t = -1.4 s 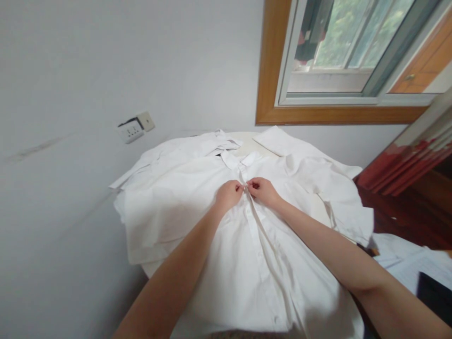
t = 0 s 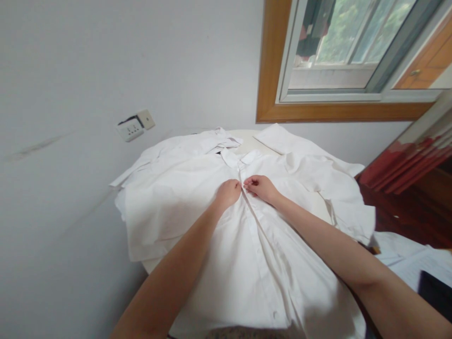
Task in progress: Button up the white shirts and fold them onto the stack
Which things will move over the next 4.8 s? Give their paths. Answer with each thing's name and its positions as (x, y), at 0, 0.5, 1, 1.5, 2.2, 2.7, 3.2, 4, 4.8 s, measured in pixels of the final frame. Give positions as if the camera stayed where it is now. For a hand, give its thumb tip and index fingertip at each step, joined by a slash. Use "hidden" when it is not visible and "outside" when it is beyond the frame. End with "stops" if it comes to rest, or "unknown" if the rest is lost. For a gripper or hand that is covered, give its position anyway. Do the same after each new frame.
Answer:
left hand: (240, 184)/(241, 190) (240, 185)/(241, 191) (239, 183)/(241, 189) (242, 182)/(243, 189) (237, 184)/(236, 180) (240, 187)/(239, 177) (236, 177)/(238, 176) (234, 179)/(238, 177) (238, 178)/(243, 173)
right hand: (245, 186)/(244, 187) (244, 187)/(244, 188) (244, 182)/(247, 187) (246, 179)/(249, 188) (256, 180)/(252, 177) (252, 187)/(257, 174) (255, 175)/(257, 172) (242, 158)/(244, 158) (248, 187)/(249, 176)

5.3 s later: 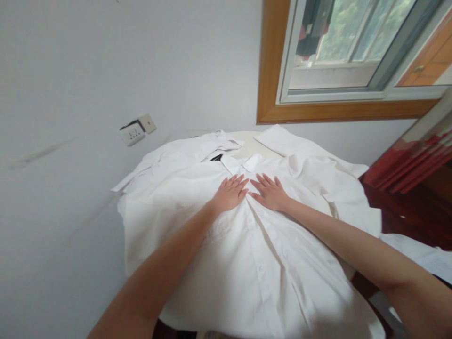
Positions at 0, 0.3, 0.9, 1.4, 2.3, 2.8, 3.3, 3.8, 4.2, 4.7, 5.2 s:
white button-up shirt: (252, 227) (252, 228) (254, 223) (256, 217) (254, 220) stops
left hand: (246, 191)/(249, 181) (244, 191)/(247, 182) (244, 182)/(246, 173) (248, 185)/(246, 174) (246, 190)/(249, 190) (243, 195)/(247, 197) (248, 199)/(247, 199) (247, 199)/(247, 202) (246, 198)/(247, 201) (245, 198)/(247, 201) (241, 199)/(246, 204)
right hand: (250, 194)/(251, 181) (254, 189)/(258, 176) (255, 181)/(257, 170) unknown

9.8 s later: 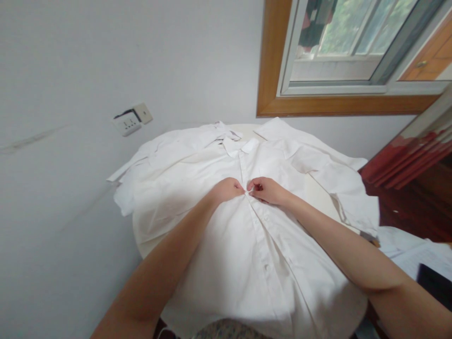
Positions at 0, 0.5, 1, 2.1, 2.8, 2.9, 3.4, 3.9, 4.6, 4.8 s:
left hand: (242, 192)/(241, 194) (243, 192)/(241, 194) (243, 191)/(242, 194) (240, 183)/(240, 174) (248, 205)/(252, 202) (250, 215)/(253, 213) (255, 223)/(254, 221) (256, 222)/(253, 226) (261, 223)/(252, 226) (260, 221)/(252, 227)
right hand: (252, 194)/(249, 193) (246, 189)/(248, 191) (247, 189)/(248, 192) (254, 185)/(258, 171) (268, 202)/(262, 203) (268, 218)/(264, 214) (271, 224)/(271, 223) (266, 218)/(264, 219) (263, 226)/(258, 223) (265, 226)/(259, 221)

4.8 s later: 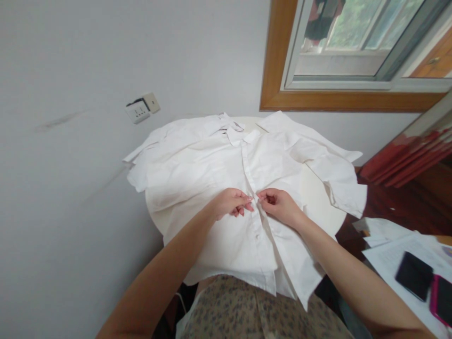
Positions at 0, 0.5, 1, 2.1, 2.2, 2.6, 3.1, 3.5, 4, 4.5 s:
left hand: (256, 199)/(249, 205) (255, 202)/(250, 206) (256, 204)/(251, 207) (251, 203)/(249, 208) (250, 203)/(249, 208) (249, 203)/(248, 207) (250, 203)/(248, 211) (248, 203)/(245, 209) (250, 202)/(248, 204) (238, 184)/(235, 188)
right hand: (261, 203)/(256, 200) (260, 208)/(254, 207) (259, 206)/(252, 206) (254, 205)/(253, 205) (253, 205)/(252, 205) (252, 201)/(255, 208) (253, 202)/(258, 210) (253, 202)/(259, 209) (253, 196)/(260, 206) (285, 179)/(280, 181)

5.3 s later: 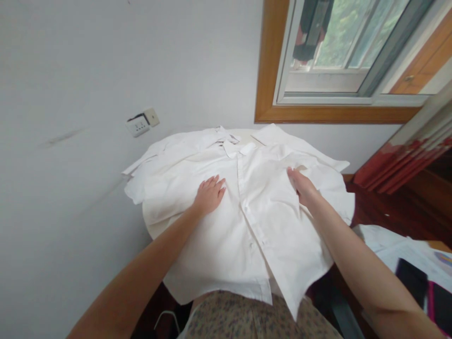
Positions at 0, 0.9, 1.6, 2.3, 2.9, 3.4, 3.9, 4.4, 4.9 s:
left hand: (223, 189)/(224, 180) (224, 188)/(224, 179) (228, 188)/(226, 176) (236, 207)/(241, 202) (252, 240)/(254, 239) (251, 237)/(251, 243) stops
right hand: (283, 169)/(279, 173) (306, 193)/(307, 194) unknown

